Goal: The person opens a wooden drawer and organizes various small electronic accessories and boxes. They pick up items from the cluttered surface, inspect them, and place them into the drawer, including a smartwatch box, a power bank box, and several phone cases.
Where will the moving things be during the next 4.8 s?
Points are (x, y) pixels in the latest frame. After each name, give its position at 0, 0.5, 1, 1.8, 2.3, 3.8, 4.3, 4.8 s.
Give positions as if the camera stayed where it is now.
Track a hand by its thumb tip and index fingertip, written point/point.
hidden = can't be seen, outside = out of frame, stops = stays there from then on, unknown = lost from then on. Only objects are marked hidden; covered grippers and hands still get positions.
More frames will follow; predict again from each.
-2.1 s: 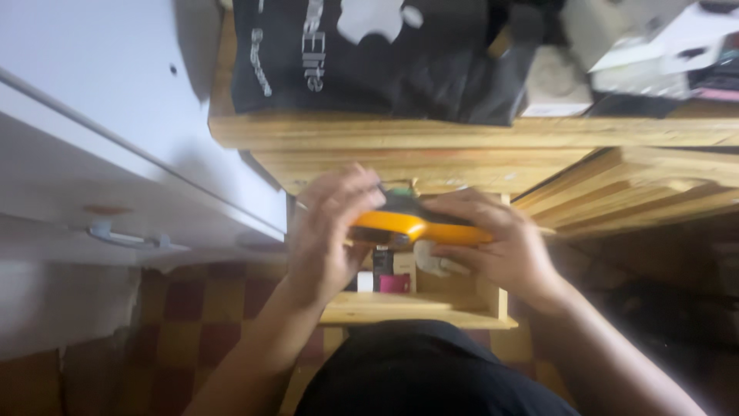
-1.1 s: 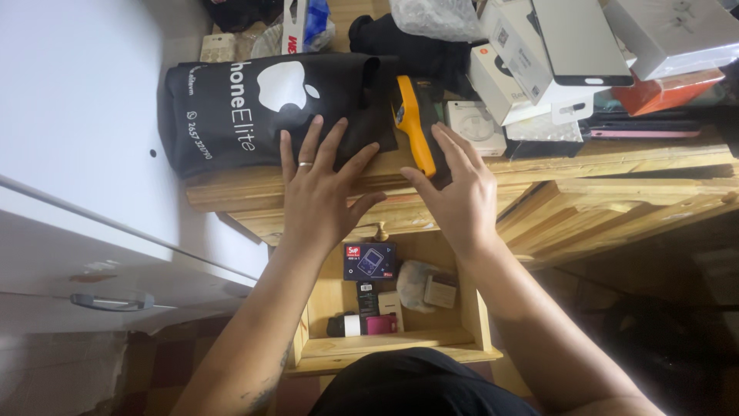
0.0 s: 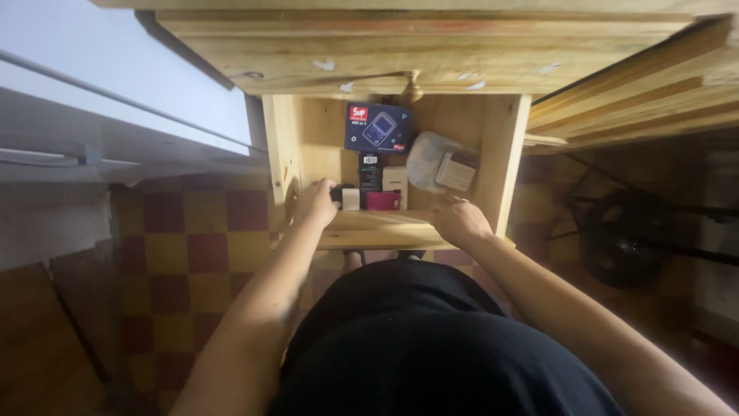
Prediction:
white tape roll: (351, 199) (340, 184) (372, 183) (421, 181) hidden outside outside outside
black fabric strap bundle: (336, 195) (336, 195) (336, 195) (382, 172) (441, 174) outside outside hidden
pink phone case: (383, 201) (383, 201) (383, 201) (383, 201) (383, 191) (377, 172) outside outside
slim black package with barcode: (369, 174) (369, 174) (369, 174) (369, 174) (368, 161) (364, 148) hidden outside
left hand: (339, 202)/(332, 183) (348, 197)/(337, 181) (354, 173)/(352, 164) (378, 181)/(374, 180) (378, 185)/(360, 173) (367, 175)/(359, 152) outside outside
right hand: (436, 219)/(434, 216) (410, 217)/(409, 206) (390, 201)/(393, 182) (413, 203)/(417, 179) (445, 186)/(453, 174) outside (579, 37)/outside (579, 103)/(623, 48)

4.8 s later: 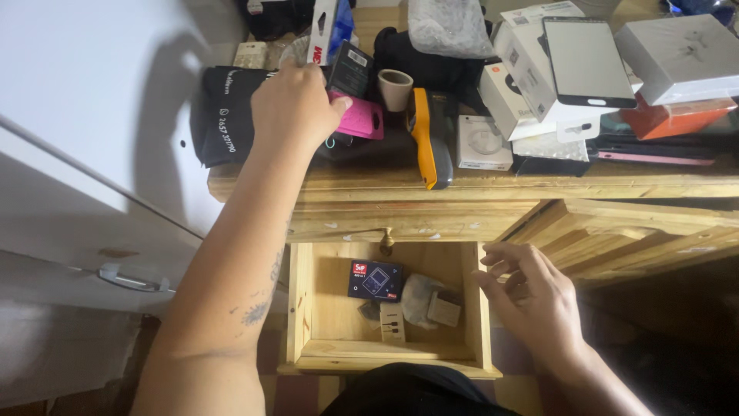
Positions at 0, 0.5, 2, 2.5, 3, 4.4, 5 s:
pink phone case: (357, 117) (377, 148) stops
dark blue Sup game console box: (375, 281) (375, 281) (381, 299) (370, 298) (332, 228) hidden hidden
cream cable box: (391, 322) (391, 322) (418, 333) (454, 315) (435, 272) hidden hidden
translucent plastic bag bundle: (419, 300) (419, 300) (419, 300) (419, 300) (419, 300) (419, 300) (437, 328)
left hand: (347, 104)/(311, 86) (365, 289)/(361, 282) (381, 323)/(385, 299) (357, 329)/(348, 285) (331, 278)/(278, 204) (375, 268)/(371, 254) (422, 320)/(420, 311)
right hand: (479, 275)/(492, 247) (449, 319)/(448, 303) (418, 344)/(427, 326) (459, 320)/(471, 311) (442, 271)/(456, 231) (446, 278)/(450, 273) (423, 351)/(450, 333)

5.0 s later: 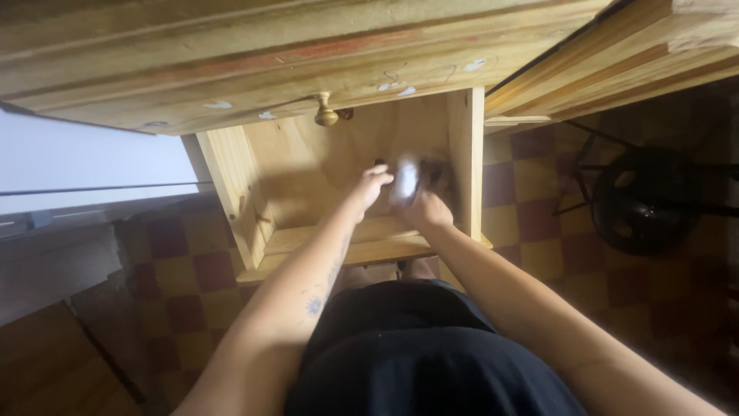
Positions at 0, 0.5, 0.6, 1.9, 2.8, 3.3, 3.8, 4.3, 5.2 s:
translucent plastic bag bundle: (408, 183) (430, 177) (434, 181) (443, 152) (384, 53) hidden hidden hidden hidden
small clear case with purple and white label: hidden hidden hidden hidden (417, 227) (447, 210) (446, 197) (325, 180) hidden
left hand: (390, 176)/(388, 164) (368, 169)/(363, 165) (375, 168)/(370, 164) unknown
right hand: (392, 210)/(424, 186) (425, 199)/(438, 168) (431, 202)/(446, 169) (453, 212)/(452, 161) (418, 269)/(420, 147) (448, 265)/(472, 112) (452, 248)/(462, 117) (346, 237)/(344, 155) (447, 219)/(448, 187)

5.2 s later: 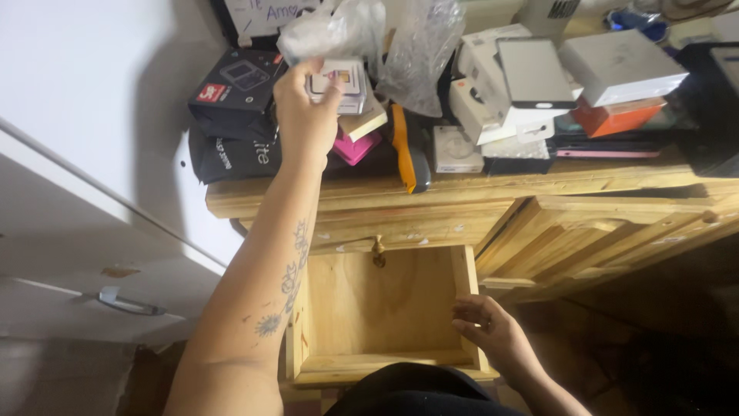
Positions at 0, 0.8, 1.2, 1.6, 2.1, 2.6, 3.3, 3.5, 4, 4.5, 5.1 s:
black Point Smart box lid: (707, 104) outside outside outside (453, 336) (432, 340) (433, 349) (436, 351) (399, 334) (391, 312) (402, 315)
left hand: (342, 84)/(317, 59) (398, 242)/(391, 215) (391, 279)/(388, 255) (436, 307)/(438, 274) (403, 309)/(403, 303) (389, 371)/(375, 292) (389, 384)/(387, 303) (394, 392)/(404, 307) (369, 341)/(363, 297) (333, 306)/(347, 302) (360, 317)/(382, 311)
right hand: (459, 324)/(458, 304) outside outside outside (503, 331)/(498, 303) (503, 305)/(457, 322) (460, 327)/(446, 336) (454, 310)/(439, 330) (455, 311)/(416, 324) (423, 315)/(419, 293) (451, 288)/(419, 294)

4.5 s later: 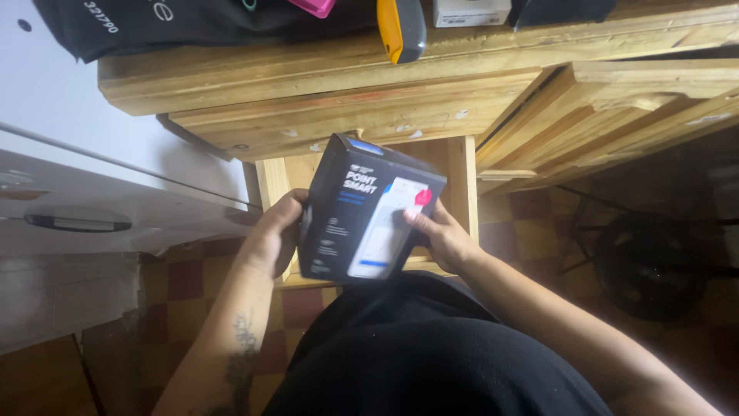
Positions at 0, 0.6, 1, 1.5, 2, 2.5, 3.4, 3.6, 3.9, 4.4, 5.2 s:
black Point Smart box lid: (369, 211) (388, 212) (389, 213) (392, 213) (430, 212) (570, 191) (503, 233) hidden hidden hidden (449, 189)
black box tray with white charger: hidden hidden hidden hidden (356, 219) (375, 218) (399, 208) (422, 214) (421, 231) (410, 220) (396, 229)
white and blue instruction leaflets: hidden hidden hidden hidden hidden (417, 216) (412, 221) (431, 227) (430, 244) (390, 225) (378, 186)
left hand: (302, 207)/(321, 201) (335, 217)/(361, 209) (361, 247)/(344, 178) (365, 255)/(344, 179) (357, 255)/(343, 173) (344, 249)/(352, 177) (357, 242)/(368, 169) (372, 235)/(373, 172) (396, 239)/(377, 178) (340, 196)/(341, 180) (351, 155)/(360, 92)
right hand: (408, 211)/(404, 187) (441, 181)/(404, 188) (426, 196)/(406, 190) (432, 199)/(417, 186) (476, 187)/(458, 177) (569, 176)/(527, 165) (524, 220)/(516, 206) (493, 205)/(456, 189) (484, 212)/(442, 195) (454, 208)/(426, 197) (447, 201)/(415, 191)

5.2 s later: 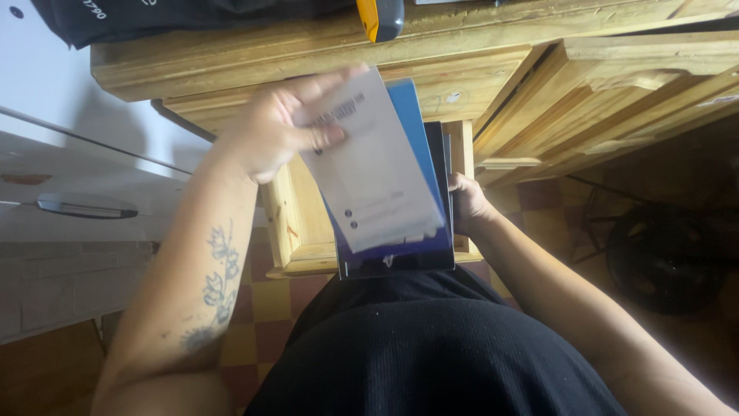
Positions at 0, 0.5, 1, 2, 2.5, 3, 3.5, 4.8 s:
black Point Smart box lid: (448, 173) hidden hidden hidden hidden hidden hidden (416, 205)
black box tray with white charger: (395, 214) (396, 206) (398, 210) (397, 234) (389, 232) (399, 231) (395, 210) (349, 203)
white and blue instruction leaflets: (372, 164) (346, 110) (333, 108) (390, 194) (362, 141) (376, 192) (390, 218) hidden
left hand: (344, 132)/(352, 69) (289, 94)/(279, 26) (277, 89)/(267, 24) (374, 176)/(389, 116) (318, 125)/(296, 87) (351, 163)/(340, 123) (363, 204)/(318, 138) (360, 184)/(340, 152)
right hand: (446, 185)/(414, 176) (447, 180)/(413, 175) (445, 182)/(412, 178) (445, 186)/(408, 170) (419, 182)/(401, 171) (445, 185)/(407, 171) (448, 188)/(412, 177) (474, 171)/(444, 157)

